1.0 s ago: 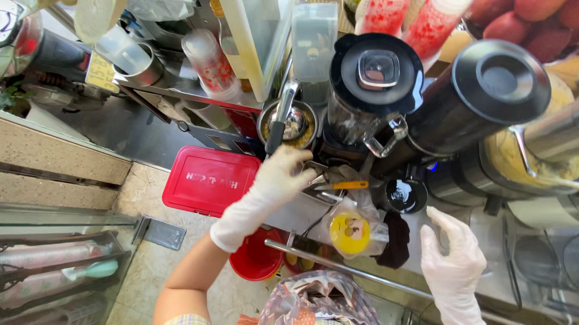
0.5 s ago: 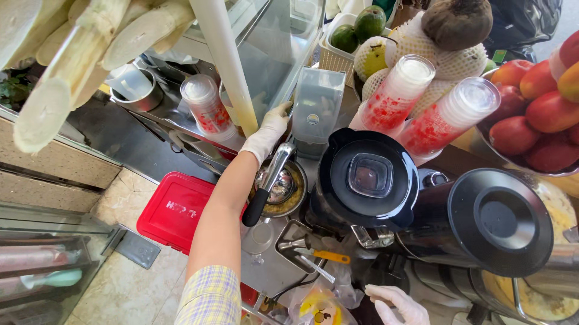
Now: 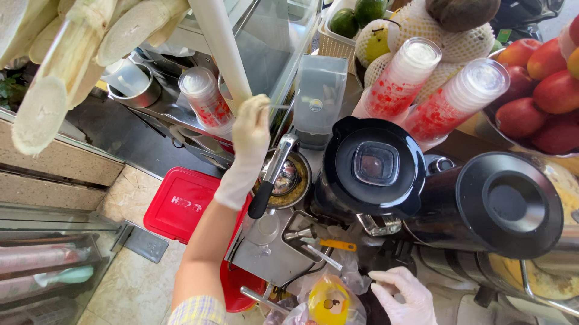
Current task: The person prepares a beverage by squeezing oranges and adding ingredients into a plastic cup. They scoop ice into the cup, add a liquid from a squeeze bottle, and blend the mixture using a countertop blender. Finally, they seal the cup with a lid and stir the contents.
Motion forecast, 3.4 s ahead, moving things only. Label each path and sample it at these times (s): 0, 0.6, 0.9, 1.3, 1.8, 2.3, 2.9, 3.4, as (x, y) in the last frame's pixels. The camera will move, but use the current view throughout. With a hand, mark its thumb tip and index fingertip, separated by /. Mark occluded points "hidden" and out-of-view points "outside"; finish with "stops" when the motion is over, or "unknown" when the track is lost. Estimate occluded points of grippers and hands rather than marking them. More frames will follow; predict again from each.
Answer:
juice cup with yellow lid: (328, 302) (328, 302) (328, 302) (328, 302) (328, 302) (314, 297) outside (341, 15)
clear plastic carrier bag: (309, 305) outside (310, 291) (306, 299) (332, 308) (311, 313) (298, 315) outside
clear drinking straw: (275, 107) outside outside hidden hidden hidden hidden hidden
left hand: (266, 113)/(264, 107) outside/(300, 293) (289, 298)/(289, 292) (287, 303)/(290, 296) outside/(321, 317) outside outside outside
right hand: (374, 288)/(374, 274) outside outside outside outside outside outside/(371, 322) (414, 256)/(404, 233)

